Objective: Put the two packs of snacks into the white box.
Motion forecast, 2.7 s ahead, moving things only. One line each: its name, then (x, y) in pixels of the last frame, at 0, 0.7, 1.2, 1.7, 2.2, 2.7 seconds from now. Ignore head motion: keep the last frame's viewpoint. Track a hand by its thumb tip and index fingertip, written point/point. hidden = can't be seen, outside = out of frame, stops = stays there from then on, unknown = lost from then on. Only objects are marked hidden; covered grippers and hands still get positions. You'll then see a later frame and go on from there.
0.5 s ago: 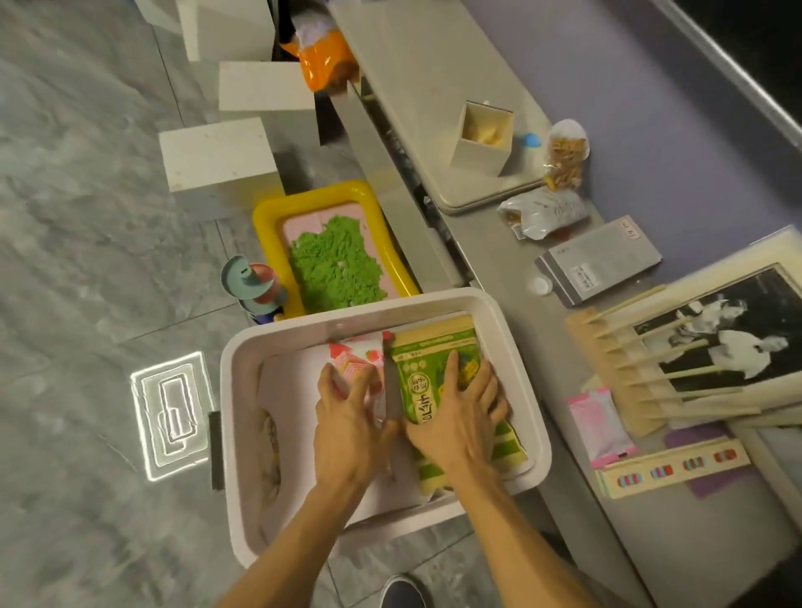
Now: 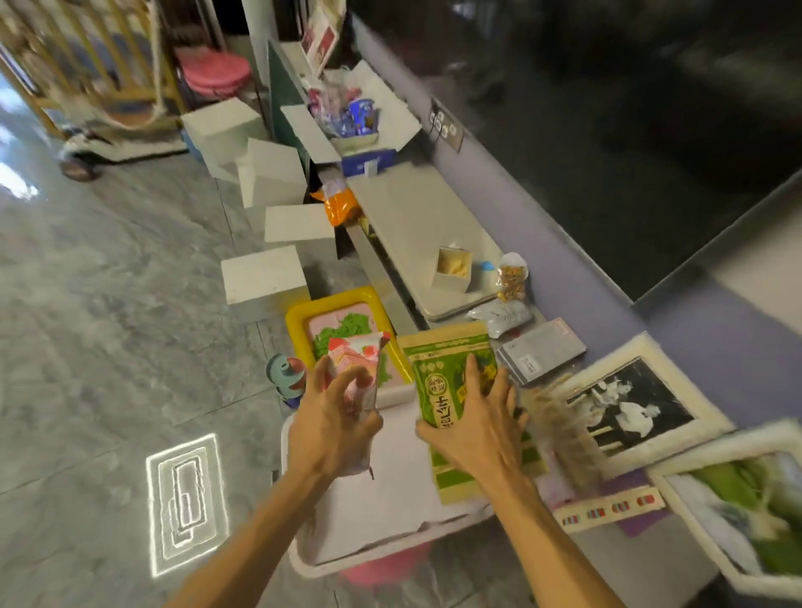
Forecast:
pink and white strawberry snack pack: (355, 399) outside hidden hidden hidden outside
green seaweed snack pack: (466, 407) outside hidden hidden hidden outside
left hand: (380, 413)/(369, 372) outside unknown
right hand: (413, 421)/(476, 353) outside unknown

